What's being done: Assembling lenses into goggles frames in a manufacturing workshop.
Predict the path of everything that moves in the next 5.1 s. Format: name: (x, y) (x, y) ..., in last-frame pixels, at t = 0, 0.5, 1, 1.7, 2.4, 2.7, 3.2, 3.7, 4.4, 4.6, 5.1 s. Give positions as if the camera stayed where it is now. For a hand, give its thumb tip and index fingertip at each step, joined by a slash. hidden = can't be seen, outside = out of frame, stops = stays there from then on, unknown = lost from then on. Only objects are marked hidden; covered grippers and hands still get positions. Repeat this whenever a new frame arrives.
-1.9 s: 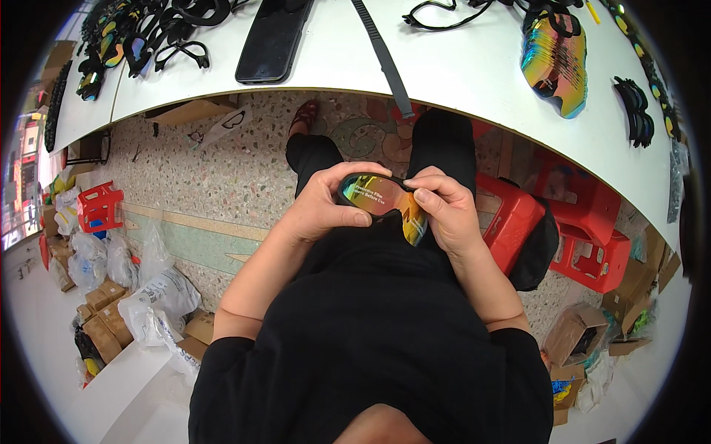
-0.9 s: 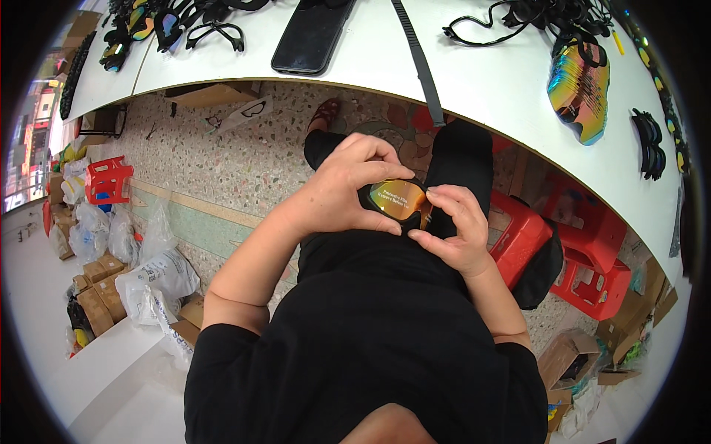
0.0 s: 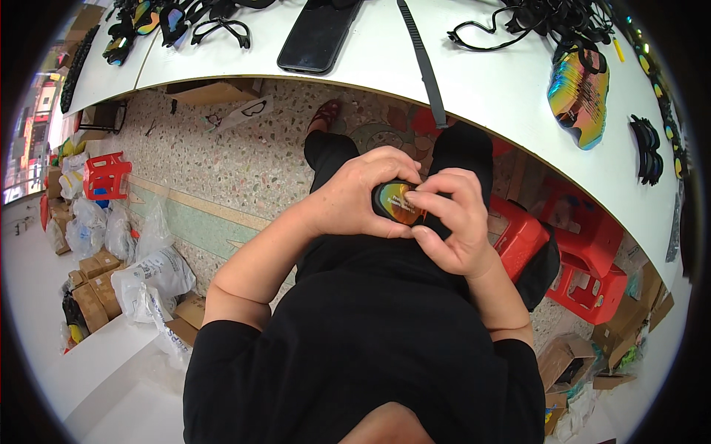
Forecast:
rainbow mirrored goggle lens with black gasket: (400, 202) (392, 205) (396, 201) (394, 203) (408, 201) (415, 207) (410, 203) (407, 199) (414, 203) (404, 201) (408, 182)
left hand: (405, 229)/(417, 183) (409, 228)/(418, 191) (406, 228)/(421, 192) (405, 226)/(419, 190) (410, 230)/(420, 188) (410, 236)/(423, 185) (401, 232)/(416, 179) (401, 215)/(404, 173) (402, 208)/(402, 179) (389, 198)/(391, 176) (391, 184)/(388, 161)
right hand: (416, 226)/(416, 197) (406, 212)/(402, 200) (406, 217)/(405, 207) (406, 207)/(407, 196) (424, 206)/(443, 207) (453, 204)/(463, 189) (434, 228)/(435, 187) (413, 240)/(427, 185) (460, 196)/(429, 185) (461, 216)/(436, 202) (463, 197)/(438, 178)

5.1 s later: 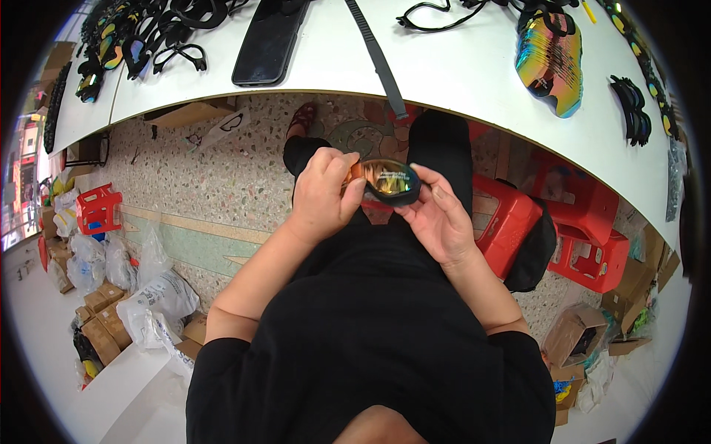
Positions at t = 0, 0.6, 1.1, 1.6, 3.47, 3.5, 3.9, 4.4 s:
rainbow mirrored goggle lens with black gasket: (380, 179) (390, 170) (394, 162) (403, 179) (409, 197) (409, 197) (407, 200) (403, 207)
left hand: (363, 183)/(356, 161) (375, 176)/(362, 153) (390, 176)/(369, 157) (401, 195)/(381, 172) (394, 203)/(385, 188) (393, 204)/(384, 189) (397, 203)/(393, 181) (393, 184)/(388, 180)
right hand: (438, 186)/(411, 170) (428, 197)/(421, 161) (408, 215)/(415, 169) (419, 188)/(416, 192) (407, 223)/(411, 180) (404, 222)/(409, 182) (406, 207)/(419, 185) (395, 223)/(409, 195)

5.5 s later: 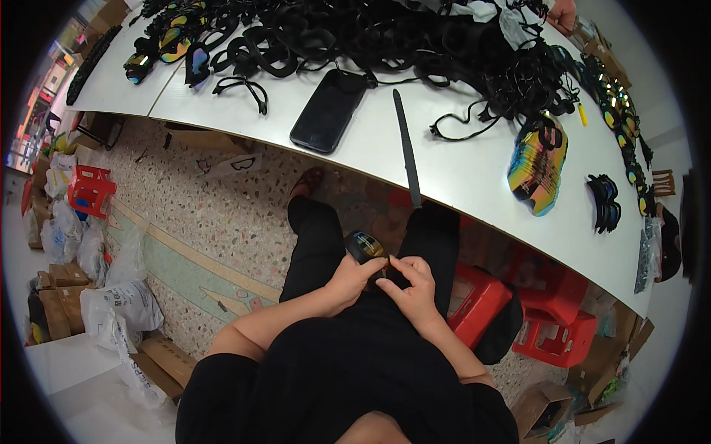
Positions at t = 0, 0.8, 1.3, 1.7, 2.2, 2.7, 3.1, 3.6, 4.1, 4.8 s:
rainbow mirrored goggle lens with black gasket: (368, 252) (377, 256) (370, 258) (361, 261) (354, 260) (366, 266) (376, 265) (415, 270) (415, 272) (406, 268)
thin black goggle frame: (465, 122) (465, 122) (465, 122) (465, 122) (489, 140) (405, 296) (401, 283) (430, 281) (427, 280) (418, 282)
left hand: (381, 260)/(383, 252) (386, 275)/(388, 261) (377, 275)/(382, 265) (373, 271)/(378, 268) (365, 270)/(371, 264) (363, 266)/(388, 260) (383, 271)/(394, 259) (423, 288)/(426, 275) (421, 295)/(426, 279) (413, 285)/(419, 272)
right hand: (378, 282)/(392, 260) (372, 270)/(383, 249) (362, 270)/(375, 250) (434, 218)/(439, 211) (507, 121)/(506, 127) (407, 290)/(416, 283) (408, 296)/(415, 293) (433, 290)/(441, 279) (429, 290)/(436, 280) (417, 294)/(423, 279)

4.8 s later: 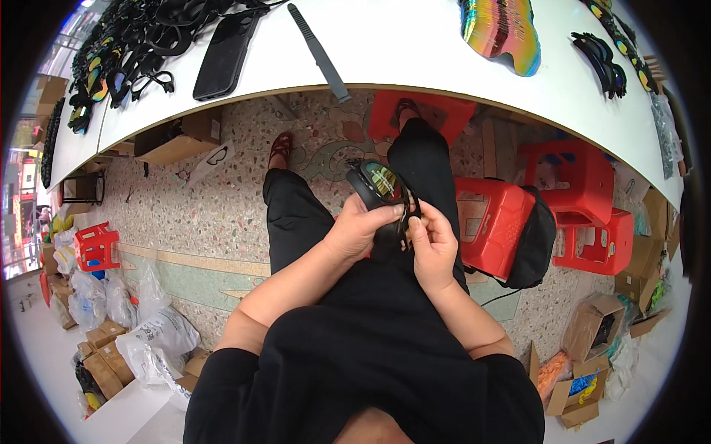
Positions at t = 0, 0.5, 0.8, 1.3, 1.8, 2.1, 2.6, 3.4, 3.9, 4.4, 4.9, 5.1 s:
rainbow mirrored goggle lens with black gasket: (383, 191) (391, 192) (414, 233) (421, 233) (423, 236) (428, 241) (428, 240) (423, 240) (422, 242) (432, 241) (428, 239) (422, 237)
thin black goggle frame: (404, 204) (399, 189) (415, 232) (425, 232) (426, 236) (431, 239) (430, 238) (425, 239) (424, 240) (435, 239) (430, 237) (426, 235)
left hand: (399, 209)/(402, 191) (382, 222)/(384, 190) (386, 203)/(390, 186) (430, 226)/(425, 204) (426, 230)/(421, 204) (428, 232)/(427, 206) (429, 242)/(430, 211) (413, 230)/(411, 222) (407, 230)/(405, 222) (422, 229)/(418, 228) (417, 229)/(416, 227) (411, 227)/(408, 224)
right hand: (411, 220)/(413, 200) (429, 207)/(429, 202) (435, 207)/(432, 198) (444, 203)/(442, 183) (436, 238)/(443, 231) (441, 241)/(447, 233) (446, 238)/(442, 216) (432, 232)/(434, 215) (432, 235)/(433, 218) (451, 225)/(451, 222) (440, 217)/(446, 219) (434, 213)/(438, 216)

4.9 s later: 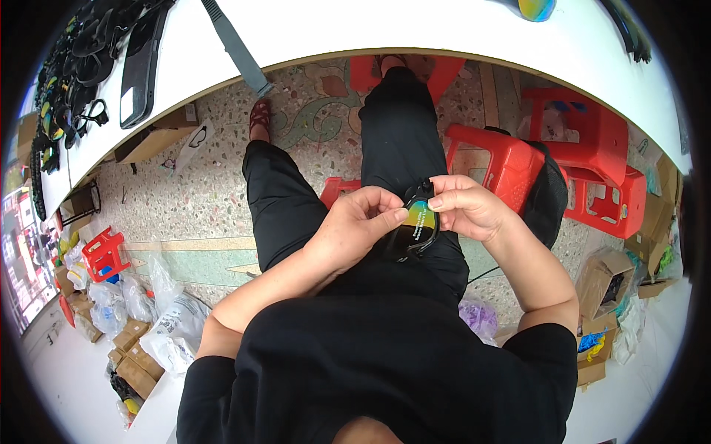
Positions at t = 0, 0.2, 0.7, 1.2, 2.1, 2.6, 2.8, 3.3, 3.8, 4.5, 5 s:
rainbow mirrored goggle lens with black gasket: (414, 224) (409, 221) (411, 223) (415, 222) (410, 218) (422, 227) (421, 229) (425, 240) (423, 242) (424, 234) (412, 225)
thin black goggle frame: (417, 223) (412, 219) (411, 223) (415, 222) (410, 218) (422, 227) (421, 228) (426, 238) (424, 240) (424, 234) (412, 225)
left hand: (401, 214)/(401, 210) (395, 210)/(392, 205) (401, 240)/(382, 232) (409, 230)/(400, 215) (382, 195)/(380, 182) (401, 213)/(407, 193) (410, 213)/(405, 188) (425, 226)/(419, 218) (428, 232)/(419, 225) (413, 222)/(403, 215) (399, 228)/(388, 224)
right hand: (428, 198)/(436, 198) (421, 191)/(427, 194) (412, 234)/(435, 202) (441, 232)/(432, 186) (390, 252)/(434, 202) (434, 203)/(429, 199) (436, 201)/(438, 199) (435, 233)/(432, 219) (432, 236)/(429, 220) (416, 248)/(441, 213) (406, 235)/(423, 192)

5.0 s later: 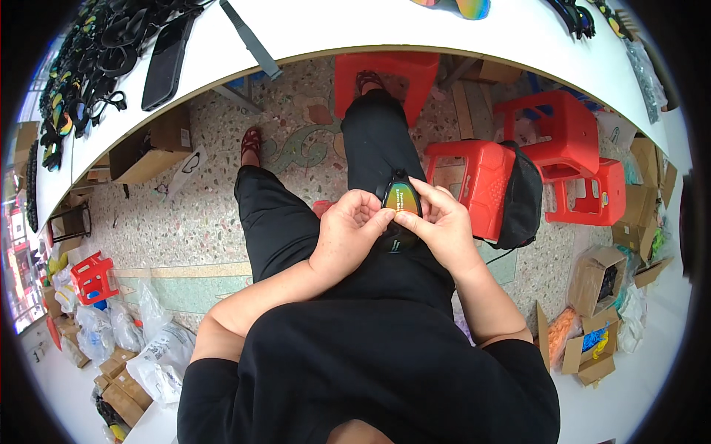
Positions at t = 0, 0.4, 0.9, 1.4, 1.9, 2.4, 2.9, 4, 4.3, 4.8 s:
rainbow mirrored goggle lens with black gasket: (400, 209) (370, 214) (355, 232) (369, 235) (381, 234) (374, 242) (368, 239) (378, 233) (381, 233) (380, 224)
thin black goggle frame: (400, 209) (370, 214) (356, 232) (371, 236) (382, 234) (374, 242) (368, 239) (378, 233) (381, 233) (380, 224)
left hand: (388, 212)/(378, 209) (362, 231)/(344, 209) (354, 241)/(347, 207) (369, 248)/(358, 214) (377, 251)/(364, 208) (363, 265)/(358, 250) (366, 264)/(360, 222) (366, 231)/(364, 213) (361, 222)/(361, 212) (371, 220)/(362, 208)
right hand: (395, 218)/(407, 179) (367, 212)/(352, 178) (387, 231)/(387, 209) (391, 253)/(391, 238) (393, 251)/(391, 215) (384, 256)/(384, 228) (372, 257)/(378, 214) (374, 256)/(373, 218) (371, 250)/(374, 215) (374, 247)/(376, 210)

